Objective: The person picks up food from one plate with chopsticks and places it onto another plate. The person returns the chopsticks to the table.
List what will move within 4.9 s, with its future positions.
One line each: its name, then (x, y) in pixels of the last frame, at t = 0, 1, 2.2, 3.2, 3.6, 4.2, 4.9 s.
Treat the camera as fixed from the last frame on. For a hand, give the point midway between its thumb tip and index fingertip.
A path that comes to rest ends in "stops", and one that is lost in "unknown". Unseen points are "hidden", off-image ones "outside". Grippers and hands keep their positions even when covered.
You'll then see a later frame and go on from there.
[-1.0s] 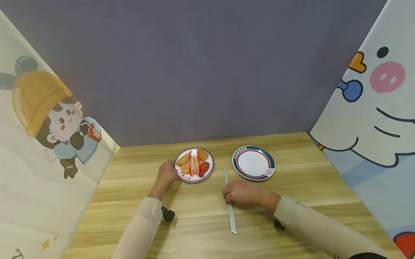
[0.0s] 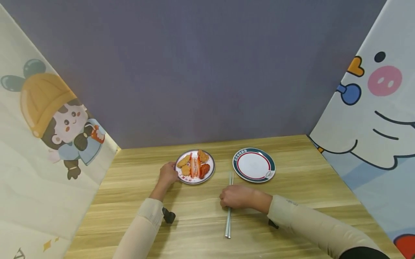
pale green chopsticks: (230, 204) (225, 186) (232, 175) (234, 178) (233, 177) (232, 171) (230, 159)
right hand: (231, 207) (226, 187) (232, 177) (233, 181) (233, 180) (228, 173) (225, 159)

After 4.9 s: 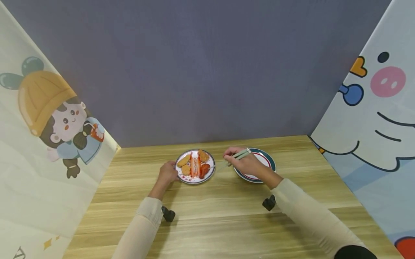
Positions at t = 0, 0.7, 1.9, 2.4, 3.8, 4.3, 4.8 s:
pale green chopsticks: (231, 160) (225, 162) (221, 163) (221, 164) (223, 159) stops
right hand: (226, 159) (222, 162) (219, 166) (216, 166) (219, 158) (220, 156) (223, 154)

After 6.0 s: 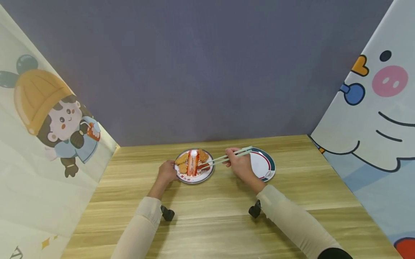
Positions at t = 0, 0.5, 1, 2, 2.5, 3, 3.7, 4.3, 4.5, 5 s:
pale green chopsticks: (225, 158) (229, 158) (239, 154) (265, 154) (273, 157) (275, 159) (270, 158) (259, 157) (254, 158) (241, 157)
reddish-brown chicken drumstick: (204, 168) (205, 167) (211, 162) (231, 157) (240, 158) stops
right hand: (227, 152) (233, 151) (245, 147) (272, 147) (282, 150) (285, 154) (277, 154) (265, 153) (259, 152) (246, 151)

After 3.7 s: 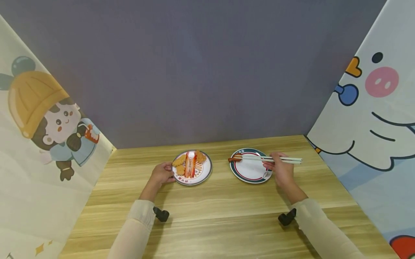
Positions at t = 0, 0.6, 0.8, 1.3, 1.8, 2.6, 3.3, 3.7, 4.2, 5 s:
pale green chopsticks: (267, 158) (257, 158) (251, 159) (238, 158) (231, 154) (223, 153) (224, 153) (224, 154) (227, 153) (240, 153)
golden fried nugget: (201, 157) (201, 157) (201, 157) (201, 157) (201, 157) (201, 157) (200, 157) (200, 157) (202, 156) (210, 155)
right hand: (274, 154) (262, 153) (256, 153) (244, 151) (236, 148) (229, 145) (229, 145) (231, 146) (234, 146) (249, 146)

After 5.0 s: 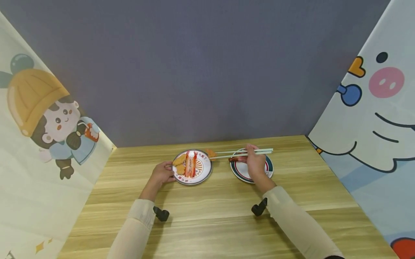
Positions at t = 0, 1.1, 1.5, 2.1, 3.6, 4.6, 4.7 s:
pale green chopsticks: (241, 153) (268, 161) (274, 166) (277, 167) (236, 162) (222, 160) (220, 160)
golden fried nugget: (210, 155) (235, 159) (240, 166) (244, 169) stops
right hand: (250, 146) (278, 154) (284, 159) (286, 159) (243, 155) (227, 153) (226, 153)

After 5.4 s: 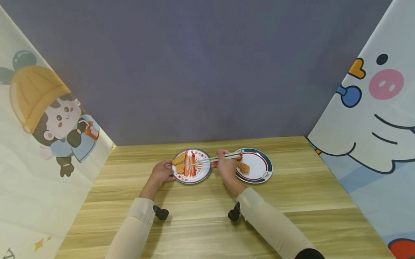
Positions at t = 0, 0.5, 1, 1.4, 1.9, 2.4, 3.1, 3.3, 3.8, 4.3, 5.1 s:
pale green chopsticks: (216, 159) (218, 158) (220, 159) (223, 159) (230, 156) (240, 154) (257, 151) (261, 150) (276, 148) (289, 150) (283, 150)
red and white crab stick: (193, 164) (196, 165) (196, 165) (198, 165) (203, 158) (211, 154) (227, 151) (230, 151) (243, 148) (256, 151) (255, 161)
right hand: (220, 152) (221, 151) (226, 152) (229, 152) (237, 150) (248, 148) (266, 146) (271, 145) (286, 143) (296, 143) (291, 144)

